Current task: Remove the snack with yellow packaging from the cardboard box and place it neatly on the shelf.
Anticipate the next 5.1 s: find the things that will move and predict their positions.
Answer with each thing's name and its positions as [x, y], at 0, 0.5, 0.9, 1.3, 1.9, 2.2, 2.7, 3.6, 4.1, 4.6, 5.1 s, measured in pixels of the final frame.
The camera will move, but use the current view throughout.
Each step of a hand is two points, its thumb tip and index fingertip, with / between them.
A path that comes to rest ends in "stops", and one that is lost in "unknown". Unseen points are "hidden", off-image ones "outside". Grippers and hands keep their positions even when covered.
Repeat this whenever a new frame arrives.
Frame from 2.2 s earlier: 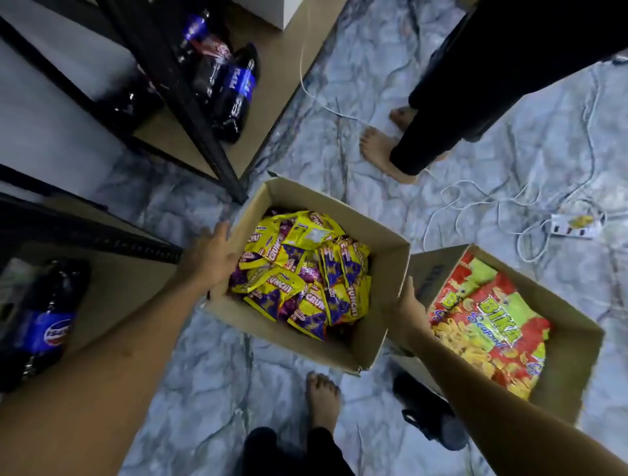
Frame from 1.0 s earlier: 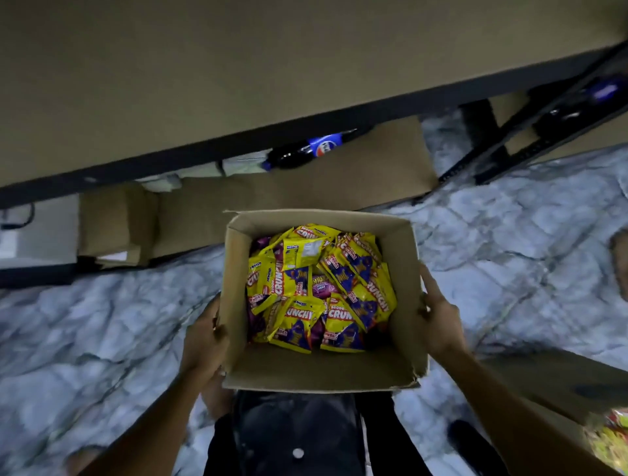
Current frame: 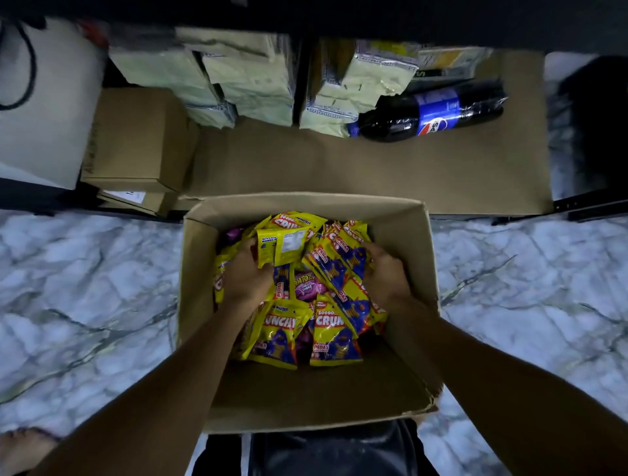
yellow Crunchy snack packet: [326, 263] [326, 263] [341, 252] [310, 301] outside hidden hidden hidden hidden hidden hidden
yellow Crunchy snack packet: [353, 302] [347, 269] [355, 284] [360, 322] [401, 425] hidden hidden hidden hidden hidden hidden
left hand: [274, 265]/[268, 247] [310, 258]/[303, 254] [330, 266]/[321, 257] [296, 315]/[295, 294] [269, 408]/[273, 354] outside/[185, 381] unknown
right hand: [372, 269]/[363, 239] [349, 285]/[337, 275] [350, 291]/[366, 278] [371, 324]/[380, 299] [396, 408]/[389, 334] outside unknown

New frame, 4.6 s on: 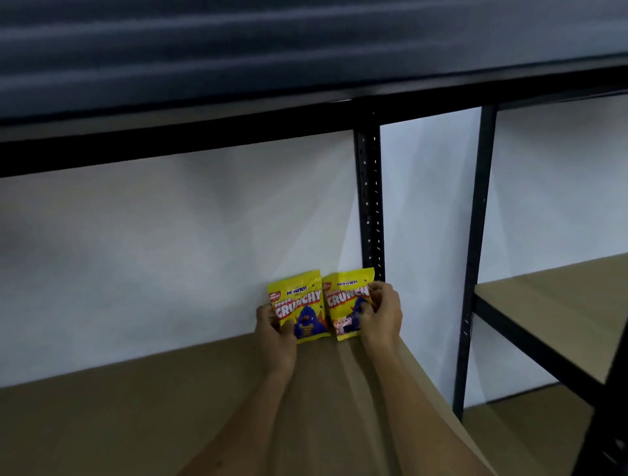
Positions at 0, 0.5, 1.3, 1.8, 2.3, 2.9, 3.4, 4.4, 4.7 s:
yellow Crunchy snack packet: [298, 307] [298, 289] [305, 299] stops
yellow Crunchy snack packet: [350, 302] [346, 282] [355, 290] stops
left hand: [292, 322]/[281, 311] [309, 314]/[302, 295] [255, 412]/[258, 415] outside outside outside outside unknown
right hand: [366, 309]/[364, 288] [341, 301]/[340, 299] [331, 396]/[332, 386] outside outside outside outside unknown

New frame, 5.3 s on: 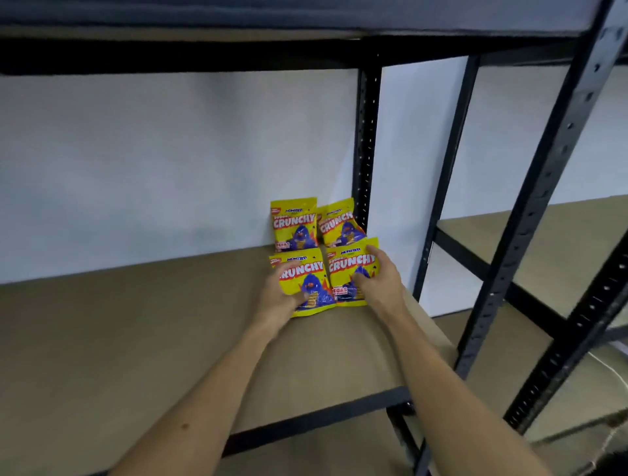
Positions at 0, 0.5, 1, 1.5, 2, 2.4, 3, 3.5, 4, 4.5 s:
yellow Crunchy snack packet: [302, 282] [311, 221] [310, 209] [309, 201] [303, 209] stops
yellow Crunchy snack packet: [352, 272] [348, 217] [344, 205] [344, 197] [345, 206] stops
left hand: [312, 295]/[303, 264] [308, 242]/[309, 219] [307, 230]/[304, 206] [307, 212]/[304, 190] [284, 254]/[282, 238] [237, 306]/[243, 298] outside outside outside outside
right hand: [355, 276]/[367, 249] [352, 229]/[359, 201] [349, 218]/[356, 194] [349, 207]/[357, 186] [352, 255]/[355, 231] [308, 293]/[310, 282] outside outside outside outside

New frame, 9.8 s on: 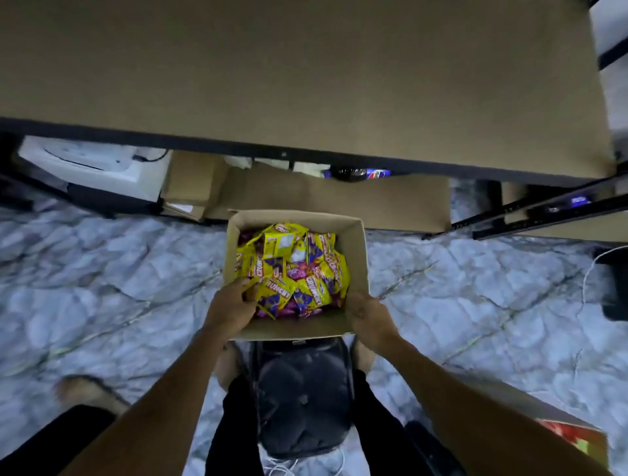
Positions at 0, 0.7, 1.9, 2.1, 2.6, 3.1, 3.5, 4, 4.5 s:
yellow Crunchy snack packet: [275, 293] [288, 304] [278, 319] [282, 318] [265, 417] outside outside outside outside
yellow Crunchy snack packet: [311, 292] [306, 306] [310, 324] [328, 319] [386, 400] outside outside outside outside
left hand: [254, 292]/[252, 280] [275, 312]/[272, 301] [275, 335]/[270, 319] [280, 330]/[275, 308] [269, 369]/[271, 328] [461, 237]/[478, 170] outside outside outside
right hand: [352, 313]/[344, 300] [308, 312]/[314, 310] [310, 321]/[312, 317] [324, 320]/[327, 305] [375, 365]/[380, 339] [584, 227]/[612, 191] outside outside outside

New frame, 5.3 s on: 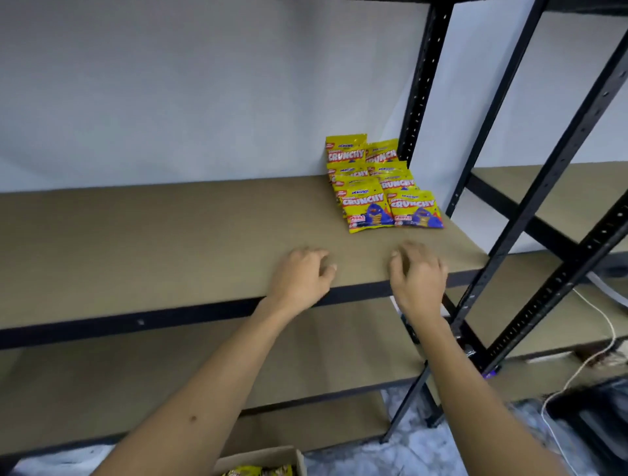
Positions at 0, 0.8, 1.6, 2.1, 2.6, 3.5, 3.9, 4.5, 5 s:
yellow Crunchy snack packet: hidden outside outside outside outside outside outside [154, 461] [331, 276]
yellow Crunchy snack packet: outside outside outside outside outside outside outside outside [387, 283]
left hand: [332, 263]/[328, 253] outside outside outside outside outside outside outside/[184, 406] [341, 293]/[332, 243]
right hand: [398, 255]/[398, 250] outside outside unknown

